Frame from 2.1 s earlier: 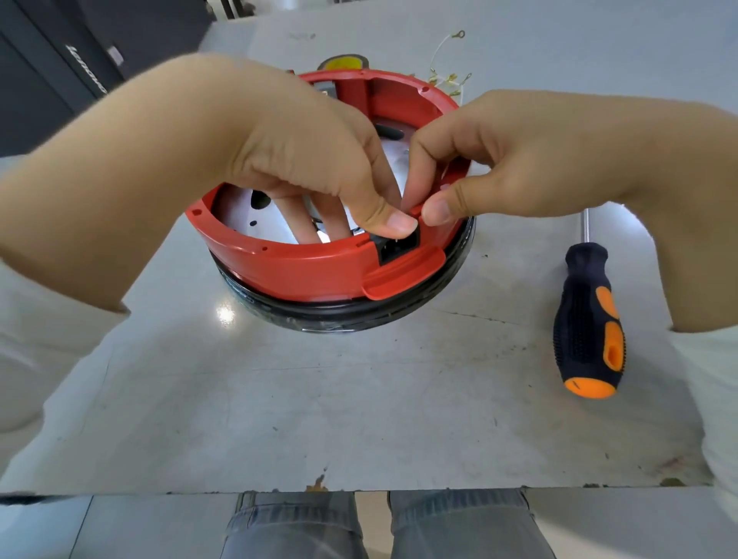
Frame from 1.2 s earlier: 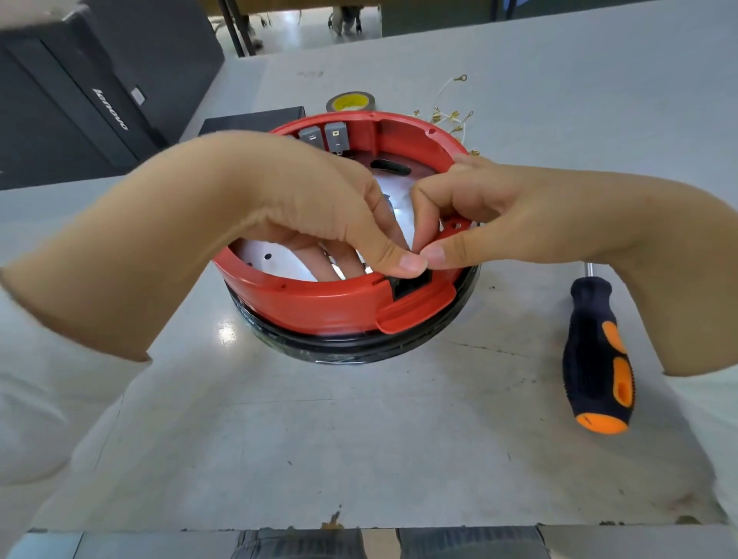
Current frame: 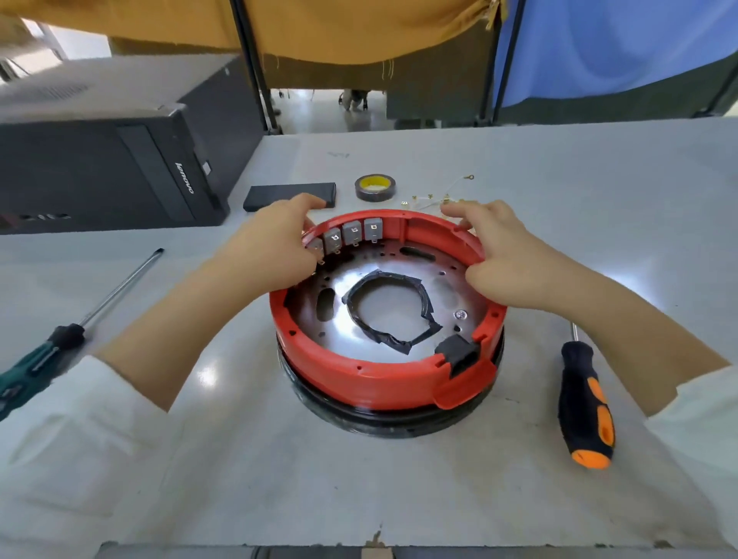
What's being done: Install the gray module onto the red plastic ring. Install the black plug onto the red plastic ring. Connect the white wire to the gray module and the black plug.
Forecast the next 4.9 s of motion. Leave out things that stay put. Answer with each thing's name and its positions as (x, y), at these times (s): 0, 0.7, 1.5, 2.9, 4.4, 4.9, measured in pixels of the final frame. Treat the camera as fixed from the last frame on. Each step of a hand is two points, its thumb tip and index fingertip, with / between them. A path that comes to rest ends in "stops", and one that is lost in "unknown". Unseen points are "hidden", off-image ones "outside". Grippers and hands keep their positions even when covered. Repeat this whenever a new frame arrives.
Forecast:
red plastic ring on round metal base: (389, 313) (422, 371) (428, 366) stops
white wire with brass terminals: hidden (439, 213) (418, 211) (398, 223) (410, 237) (415, 235)
left hand: (320, 245)/(325, 202) (398, 249)/(387, 249) (395, 251)/(385, 252) (408, 222)/(402, 231) (407, 246)/(406, 275) (415, 241)/(425, 254)
right hand: (473, 265)/(435, 206) (453, 234)/(452, 255) (437, 217)/(419, 188) (467, 197)/(447, 162) (458, 198)/(448, 212) (455, 210)/(454, 220)

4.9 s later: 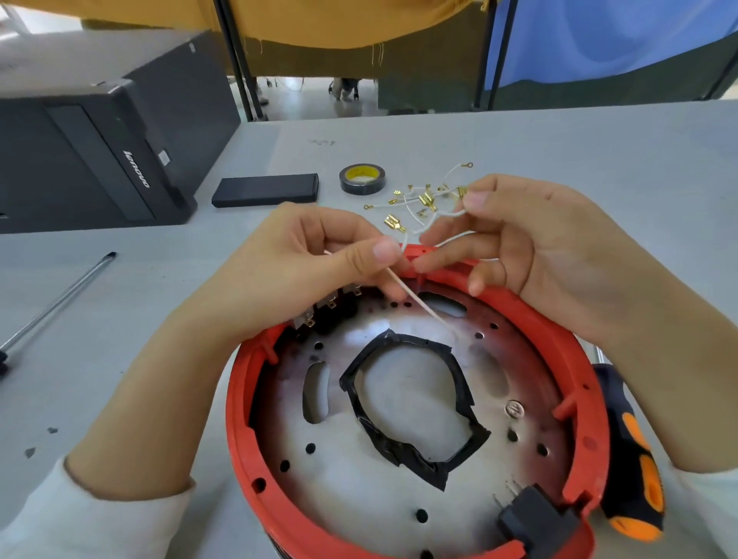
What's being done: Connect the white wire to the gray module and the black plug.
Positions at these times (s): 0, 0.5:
red plastic ring on round metal base: (417, 409) (438, 409)
white wire with brass terminals: (406, 240) (413, 303)
left hand: (406, 247)/(419, 263) (346, 246)/(365, 208)
right hand: (458, 205)/(457, 218) (437, 243)/(442, 267)

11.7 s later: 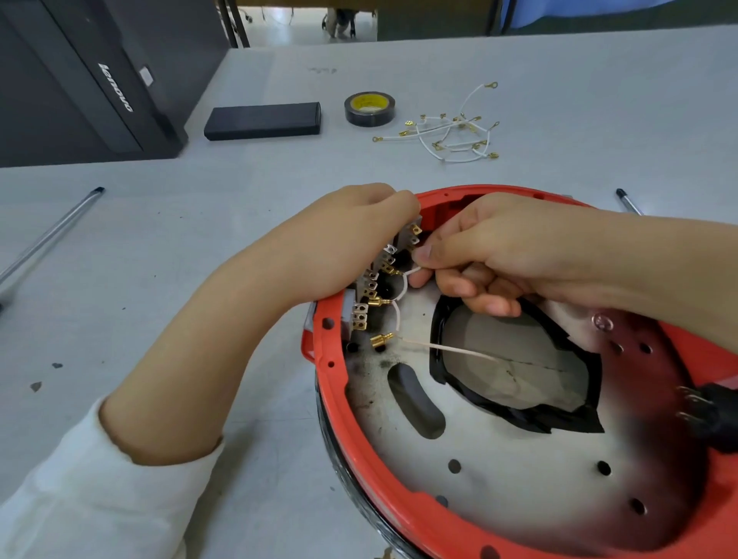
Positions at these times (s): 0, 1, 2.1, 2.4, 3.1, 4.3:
white wire with brass terminals: (399, 323) (397, 322) (434, 326) (424, 329) (417, 331) (399, 323)
left hand: (418, 192)/(408, 227) (429, 187)/(385, 238) (429, 187)/(394, 234) stops
right hand: (407, 260)/(412, 288) (413, 257)/(433, 288) (396, 279)/(407, 288) (397, 281)/(416, 289) (397, 282)/(423, 291) (398, 290)/(399, 281)

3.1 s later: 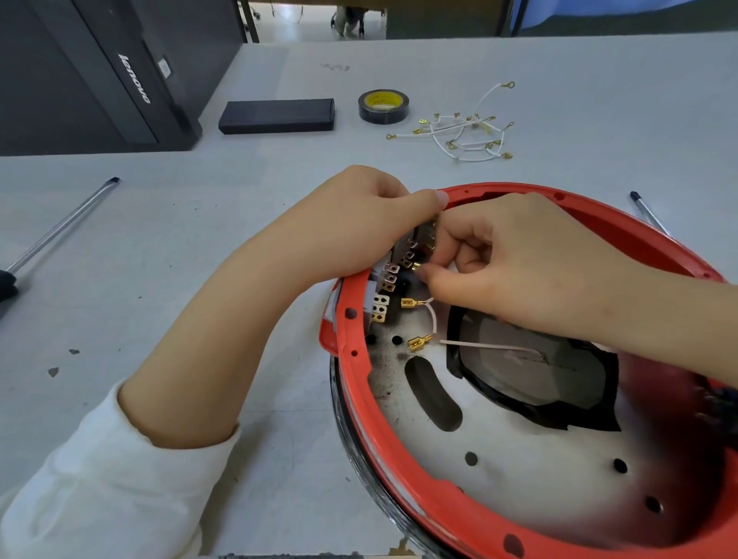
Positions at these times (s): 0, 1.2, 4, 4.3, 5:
white wire with brass terminals: (435, 325) (416, 317) hidden (401, 313) (401, 320)
left hand: (449, 183)/(413, 229) (448, 183)/(410, 230) (457, 181)/(394, 232) (457, 181)/(393, 233) (462, 184)/(397, 227)
right hand: (416, 276)/(441, 285) (415, 285)/(416, 276) unknown

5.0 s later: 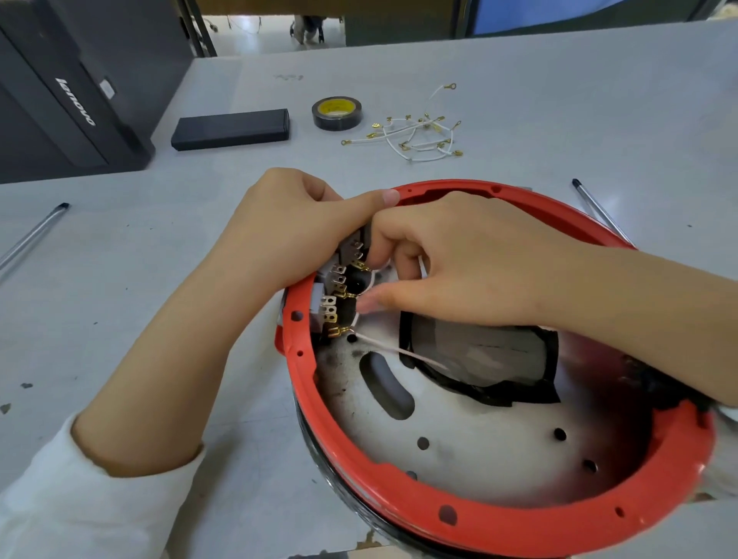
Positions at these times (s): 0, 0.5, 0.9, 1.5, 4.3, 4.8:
red plastic ring on round metal base: (490, 363) (487, 363) (487, 363) (486, 363) (487, 335) (484, 336)
white wire with brass terminals: (355, 319) (359, 317) (355, 316) (344, 310) hidden (378, 290)
left hand: (404, 184)/(347, 230) (403, 184)/(346, 232) (394, 187)/(345, 233) (392, 183)/(338, 233) (402, 185)/(331, 226) (398, 183)/(336, 223)
right hand: (350, 298)/(370, 269) (365, 281)/(361, 280) (369, 263)/(365, 279) (366, 260)/(363, 270) unknown

